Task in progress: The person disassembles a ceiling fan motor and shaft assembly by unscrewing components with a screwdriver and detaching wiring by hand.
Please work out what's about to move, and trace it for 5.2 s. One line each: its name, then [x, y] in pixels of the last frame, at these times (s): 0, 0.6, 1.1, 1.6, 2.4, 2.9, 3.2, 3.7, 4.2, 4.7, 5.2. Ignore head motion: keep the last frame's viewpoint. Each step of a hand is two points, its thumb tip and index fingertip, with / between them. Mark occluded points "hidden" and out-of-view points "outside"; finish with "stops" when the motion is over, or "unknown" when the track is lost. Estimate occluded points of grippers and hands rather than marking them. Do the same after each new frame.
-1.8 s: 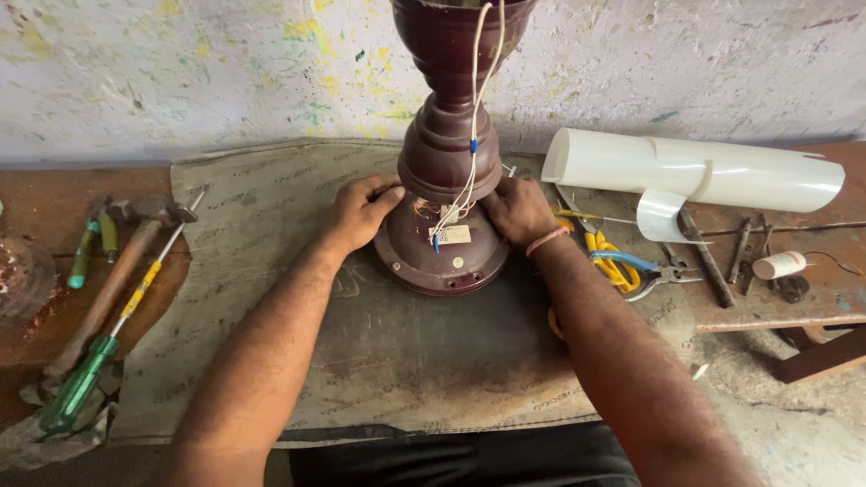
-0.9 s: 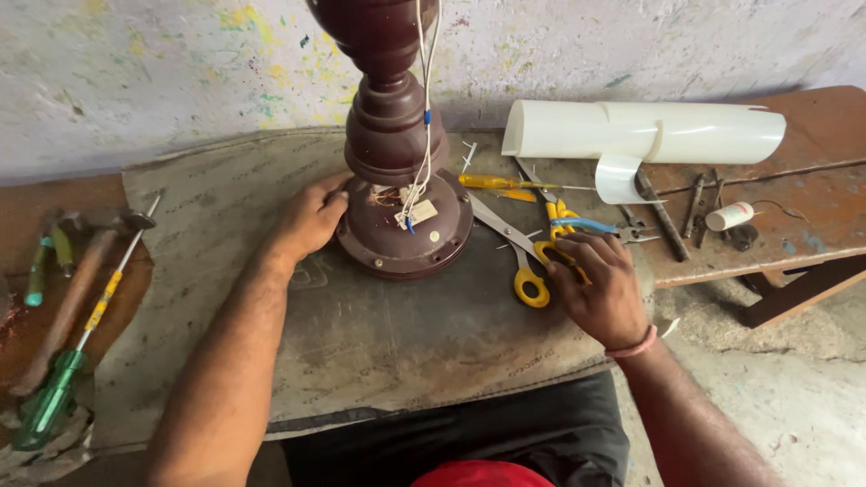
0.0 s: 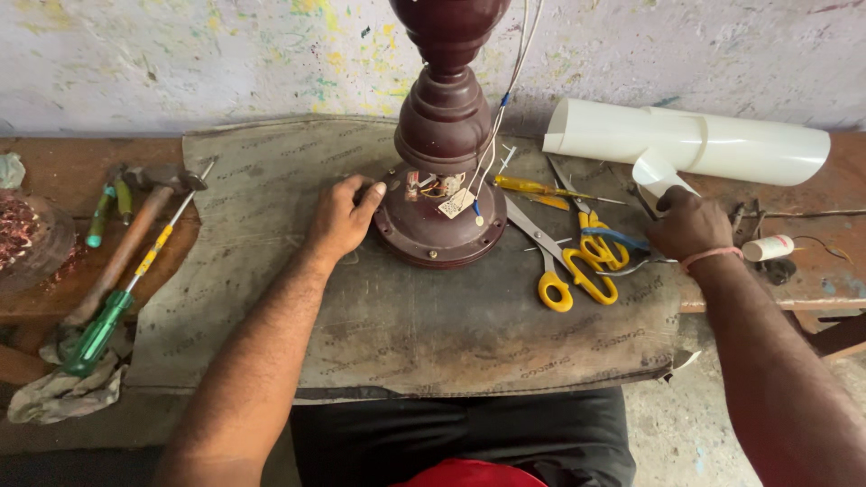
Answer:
maroon ceiling fan motor and shaft assembly: [442, 142] [442, 139] [447, 138] [443, 150] [458, 146] [453, 149] [447, 144] [449, 144] [417, 102] stops
small yellow screwdriver: [544, 189] [544, 189] [544, 189] [544, 189] [544, 189] [532, 200] [575, 192] hidden hidden [400, 110] [431, 87]
left hand: [381, 186]/[374, 186] [475, 69]/[456, 24] [478, 70]/[468, 50] [472, 77]/[464, 55] [464, 84]/[431, 51] [496, 98]/[424, 56] [471, 107]/[462, 56] [490, 89]/[454, 38] [441, 34]/outside [441, 37]/outside [444, 42]/outside
right hand: [651, 221]/[660, 208] [493, 215]/[510, 174] [546, 156]/[552, 131] [482, 119]/[473, 8] [520, 132]/[515, 134] [541, 168]/[539, 178] [598, 226]/[590, 203] [599, 201]/[597, 161] [560, 152]/[558, 114] [528, 120]/[519, 82] [535, 104]/[525, 77]

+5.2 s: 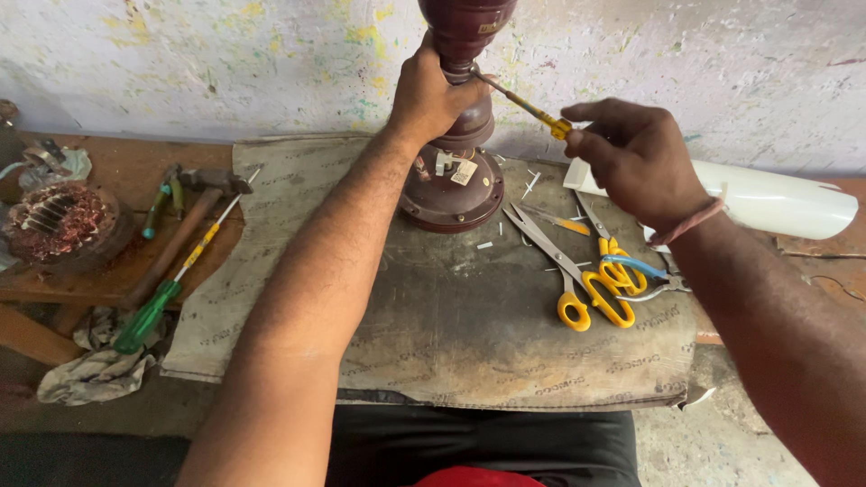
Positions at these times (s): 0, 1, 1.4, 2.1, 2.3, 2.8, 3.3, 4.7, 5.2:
small yellow screwdriver: [541, 116] [549, 120] [539, 127] [555, 124] [550, 124] [560, 129] [551, 122] [552, 127] [560, 123]
right hand: [574, 145]/[566, 121] [573, 139]/[578, 142] [562, 145]/[563, 159] [563, 150]/[574, 135] [576, 137]/[576, 148] [559, 149]/[574, 142] [565, 140]/[568, 161] [563, 144]/[582, 166] [573, 143]/[588, 140]

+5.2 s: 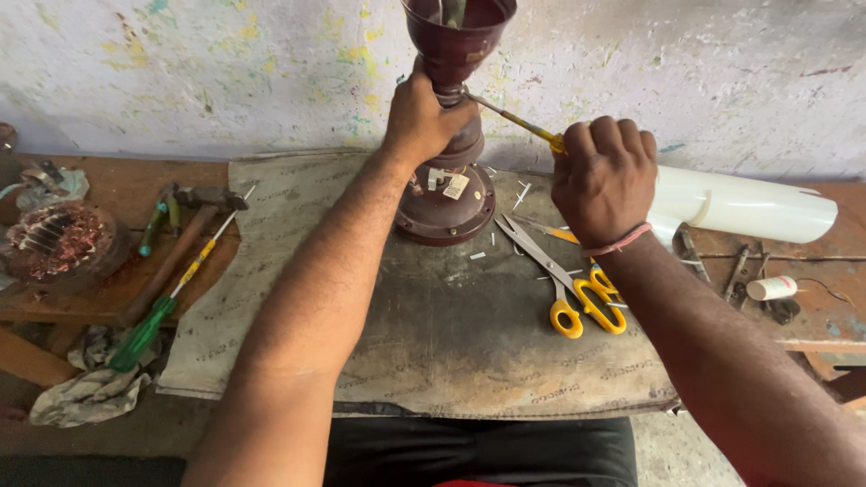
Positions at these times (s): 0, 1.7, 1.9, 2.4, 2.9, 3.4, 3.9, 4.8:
small yellow screwdriver: [540, 133] hidden hidden hidden [573, 98] [553, 145] [549, 137] [553, 127]
left hand: [475, 105]/[450, 63] [477, 113]/[463, 100] [476, 120]/[454, 109] [471, 142]/[449, 126] [485, 110]/[448, 78] [492, 92]/[459, 57] [501, 90]/[477, 60] [492, 87]/[476, 64]

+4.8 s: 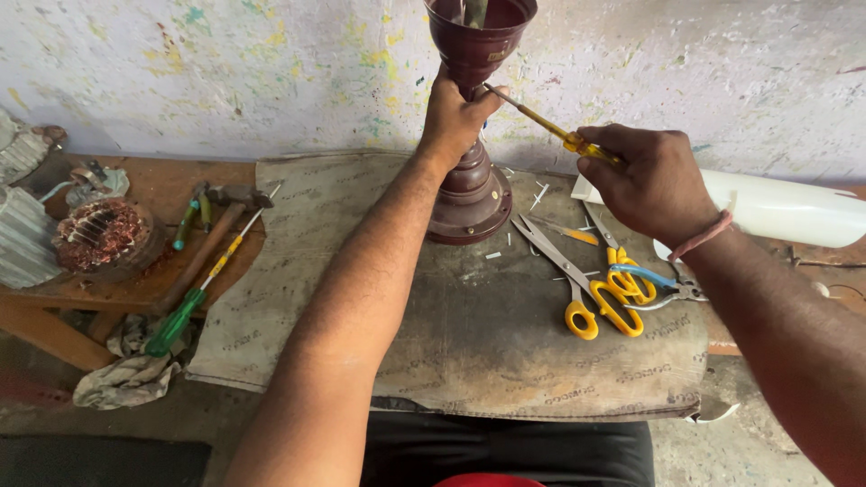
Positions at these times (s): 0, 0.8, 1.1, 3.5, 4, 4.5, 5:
small yellow screwdriver: [560, 133] [560, 112] [562, 112] [564, 270] stops
right hand: [582, 161]/[581, 133] [581, 128]/[589, 121] [590, 129]/[603, 134] [463, 51]/[457, 31] [451, 121]/[479, 75] [493, 141]/[512, 109] [500, 57]/[507, 50]

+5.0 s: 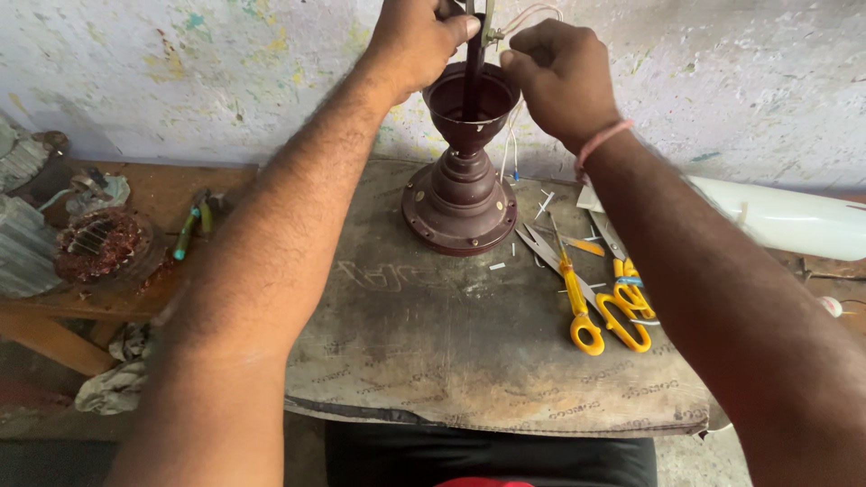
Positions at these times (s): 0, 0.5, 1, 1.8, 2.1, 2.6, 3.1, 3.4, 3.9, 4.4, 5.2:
left hand: [475, 22]/[462, 23] [473, 25]/[463, 12] [471, 25]/[462, 20] [470, 26]/[461, 20] outside [497, 34]/[482, 20] unknown
right hand: [507, 56]/[515, 48] [489, 47]/[498, 51] [498, 48]/[498, 48] [503, 47]/[500, 31] [499, 47]/[511, 24] [499, 48]/[507, 29] [492, 46]/[506, 29] [492, 48]/[514, 27] [493, 52]/[514, 30] [505, 62]/[531, 11] [494, 56]/[498, 50]

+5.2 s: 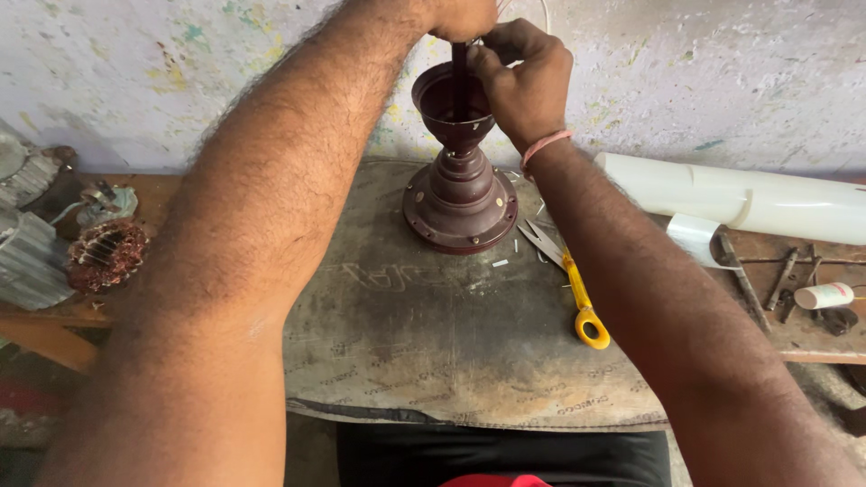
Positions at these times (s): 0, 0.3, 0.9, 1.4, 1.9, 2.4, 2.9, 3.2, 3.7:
right hand: [481, 49]/[485, 43] [484, 48]/[489, 51] [480, 46]/[483, 55] [488, 42]/[483, 55] [483, 58]/[492, 59] [484, 44]/[503, 48] [500, 258]/[502, 243] [602, 241]/[611, 232] [714, 228]/[716, 225]

